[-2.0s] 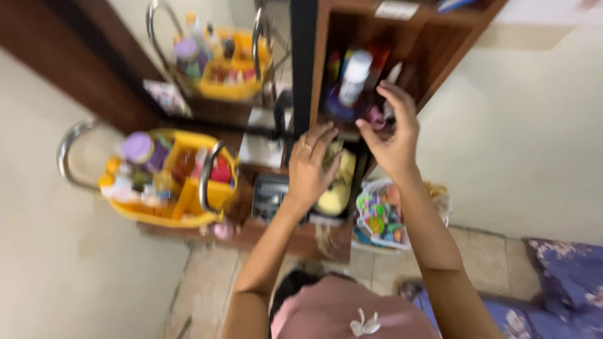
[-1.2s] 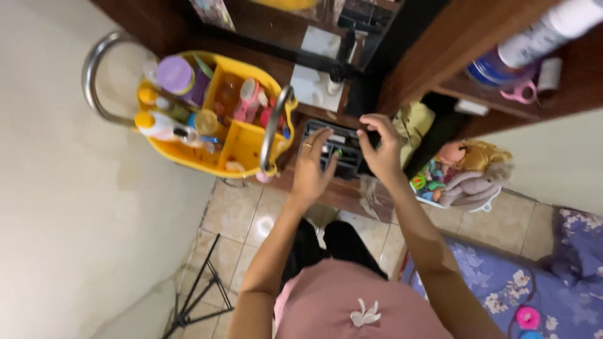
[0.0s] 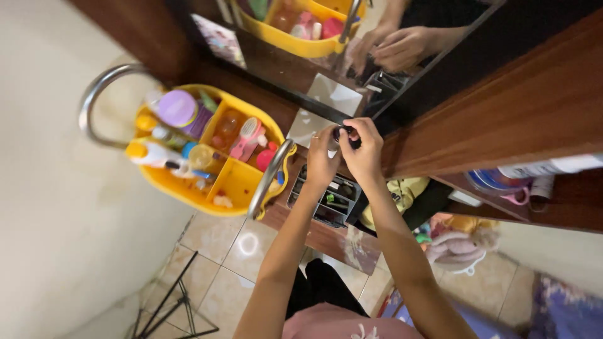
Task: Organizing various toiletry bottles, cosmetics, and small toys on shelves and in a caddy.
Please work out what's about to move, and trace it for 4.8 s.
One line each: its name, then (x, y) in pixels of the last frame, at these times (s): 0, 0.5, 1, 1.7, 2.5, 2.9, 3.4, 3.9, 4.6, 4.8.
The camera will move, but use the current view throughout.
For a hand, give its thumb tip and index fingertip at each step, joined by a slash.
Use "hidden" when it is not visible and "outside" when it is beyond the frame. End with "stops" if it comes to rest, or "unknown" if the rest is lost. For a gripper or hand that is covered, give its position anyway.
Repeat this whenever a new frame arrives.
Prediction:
white spray bottle with black cap: (336, 141) (322, 216) (214, 286) (106, 207) (149, 198) (157, 195) (170, 193) (173, 189) (170, 187) (168, 188)
left hand: (340, 147)/(334, 124) (336, 217)/(316, 194) (243, 277)/(201, 264) (118, 218)/(83, 199) (110, 208)/(103, 193) (130, 212)/(121, 194) (145, 201)/(143, 191) stops
right hand: (342, 131)/(345, 123) (340, 197)/(340, 193) (209, 286)/(204, 274) (100, 220)/(93, 196) (143, 211)/(140, 188) (159, 205)/(155, 184) (162, 205)/(162, 183) (164, 204)/(163, 183) (159, 204)/(160, 181) (159, 206)/(157, 179)

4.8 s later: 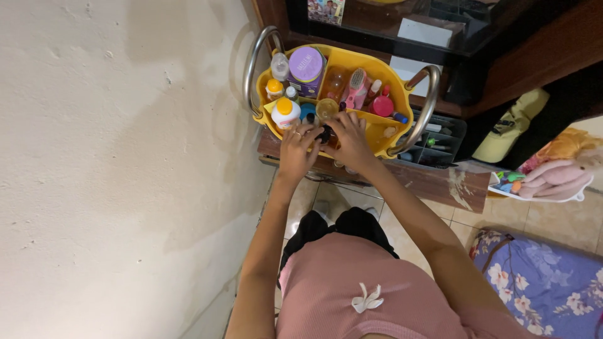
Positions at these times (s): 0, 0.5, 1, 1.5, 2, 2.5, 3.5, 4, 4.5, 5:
small clear bottle with silver cap: (340, 164) (340, 164) (340, 164) (340, 164) (351, 164) (350, 170) (360, 202) (366, 159) (374, 120) (370, 118)
left hand: (319, 140)/(322, 129) (347, 165)/(346, 149) (406, 213)/(405, 202) (378, 202)/(368, 187) (359, 174)/(346, 161) (354, 179)/(346, 171) (387, 248)/(382, 230) (392, 184)/(375, 169) (387, 132)/(373, 116) (380, 123)/(361, 118)
right hand: (322, 149)/(324, 122) (361, 174)/(363, 143) (457, 207)/(456, 203) (405, 199)/(402, 187) (361, 176)/(358, 159) (361, 178)/(357, 165) (392, 247)/(389, 229) (396, 188)/(386, 167) (388, 129)/(381, 112) (382, 119)/(368, 110)

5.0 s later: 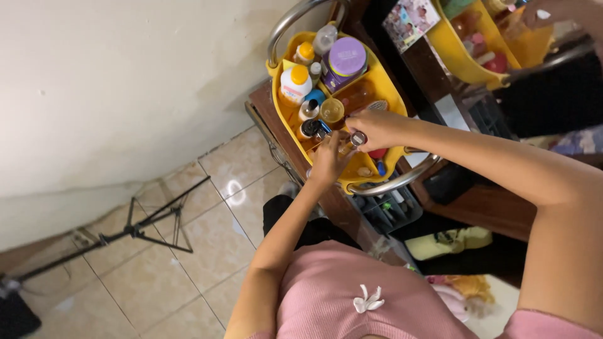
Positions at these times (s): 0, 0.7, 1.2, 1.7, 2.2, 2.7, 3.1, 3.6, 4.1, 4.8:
small clear bottle with silver cap: (353, 142) (345, 139) stops
clear bottle with pink cap: (312, 182) (312, 182) (312, 182) (312, 182) (312, 182) (312, 182) (312, 182) (302, 183) (294, 192) (309, 208)
left hand: (357, 151)/(346, 135) (343, 155)/(344, 143) (343, 156)/(342, 142) (334, 169)/(334, 151) (298, 190)/(298, 168) (276, 200)/(283, 184) (266, 199)/(276, 185) (292, 192)/(303, 169) (287, 200)/(296, 184) (286, 234)/(292, 207)
right hand: (361, 150)/(356, 132) (359, 141)/(349, 132) (354, 134)/(351, 131) (362, 115)/(360, 112) (332, 134)/(337, 127) (313, 203)/(318, 201) (294, 210)/(298, 208) (297, 191)/(311, 178) (294, 201)/(306, 188) (312, 234)/(337, 216)

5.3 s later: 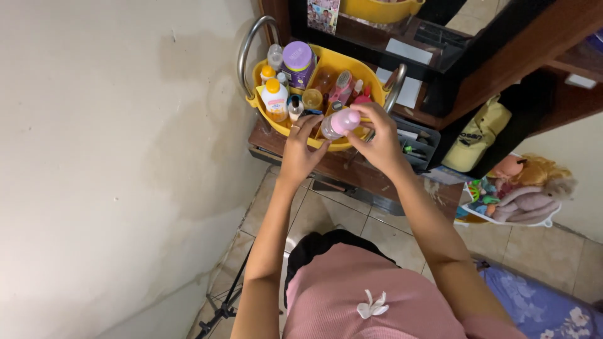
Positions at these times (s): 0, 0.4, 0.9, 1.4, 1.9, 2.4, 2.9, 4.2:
clear bottle with pink cap: (340, 123) (334, 111) (328, 115) (325, 118) (318, 132) stops
white windowed box of nails: (407, 135) (407, 135) (407, 135) (407, 135) (407, 135) (407, 135) (407, 135) (390, 137)
left hand: (330, 142)/(322, 115) (310, 115)/(309, 93) (300, 116)/(302, 98) (298, 117)/(300, 100) (349, 142)/(347, 124) (389, 180)/(387, 162) (400, 175)/(397, 153) (391, 162)/(387, 139)
right hand: (345, 132)/(351, 106) (332, 116)/(337, 95) (324, 118)/(329, 100) (321, 123)/(328, 101) (373, 163)/(375, 153) (447, 165)/(447, 159) (436, 142)/(435, 134) (408, 146)/(410, 144)

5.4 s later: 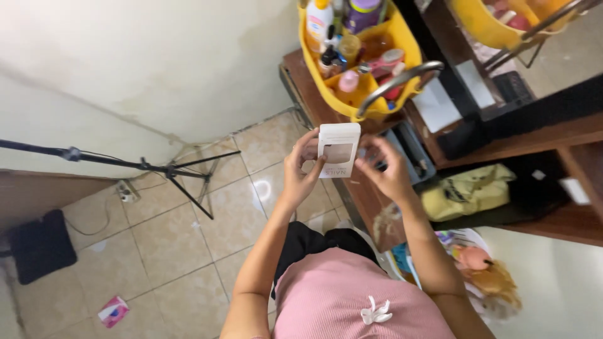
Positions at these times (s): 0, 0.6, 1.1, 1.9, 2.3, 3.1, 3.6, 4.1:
white windowed box of nails: (337, 151) (280, 149) (309, 117) (329, 65) (308, 24) (288, 16) (277, 11) (281, 15)
left hand: (324, 157)/(316, 128) (267, 156)/(261, 129) (296, 122)/(297, 92) (322, 65)/(335, 46) (306, 47)/outside (295, 32)/outside (284, 26)/outside (288, 30)/outside
right hand: (354, 165)/(357, 147) (288, 138)/(288, 131) (321, 103)/(321, 95) (349, 44)/(348, 35) (311, 36)/outside (305, 14)/outside (285, 11)/outside (294, 13)/outside

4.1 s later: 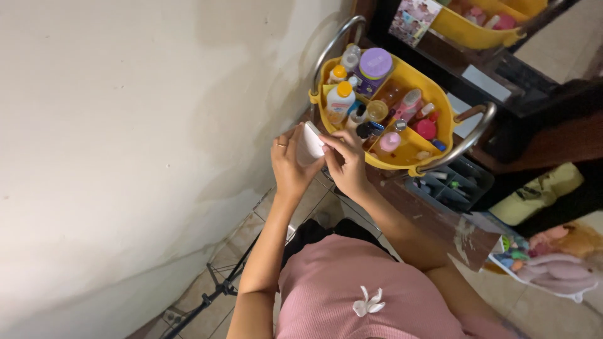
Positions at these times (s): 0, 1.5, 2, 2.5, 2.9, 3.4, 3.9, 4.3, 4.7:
white windowed box of nails: (310, 143) (427, 129) (404, 142) (405, 152) (414, 151) (410, 140) (411, 145) stops
left hand: (322, 156)/(300, 124) (418, 133)/(419, 119) (392, 150)/(385, 137) (392, 161)/(385, 149) (401, 155)/(396, 142) (400, 146)/(397, 131) (400, 142)/(401, 127) (400, 144)/(405, 132) (400, 143)/(405, 134)
right hand: (327, 145)/(323, 134) (443, 123)/(441, 114) (486, 116)/(486, 110) (492, 164)/(493, 162) (462, 162)/(463, 157) (424, 146)/(427, 131) (421, 144)/(425, 134) (421, 147)/(425, 137) (425, 147)/(427, 143)

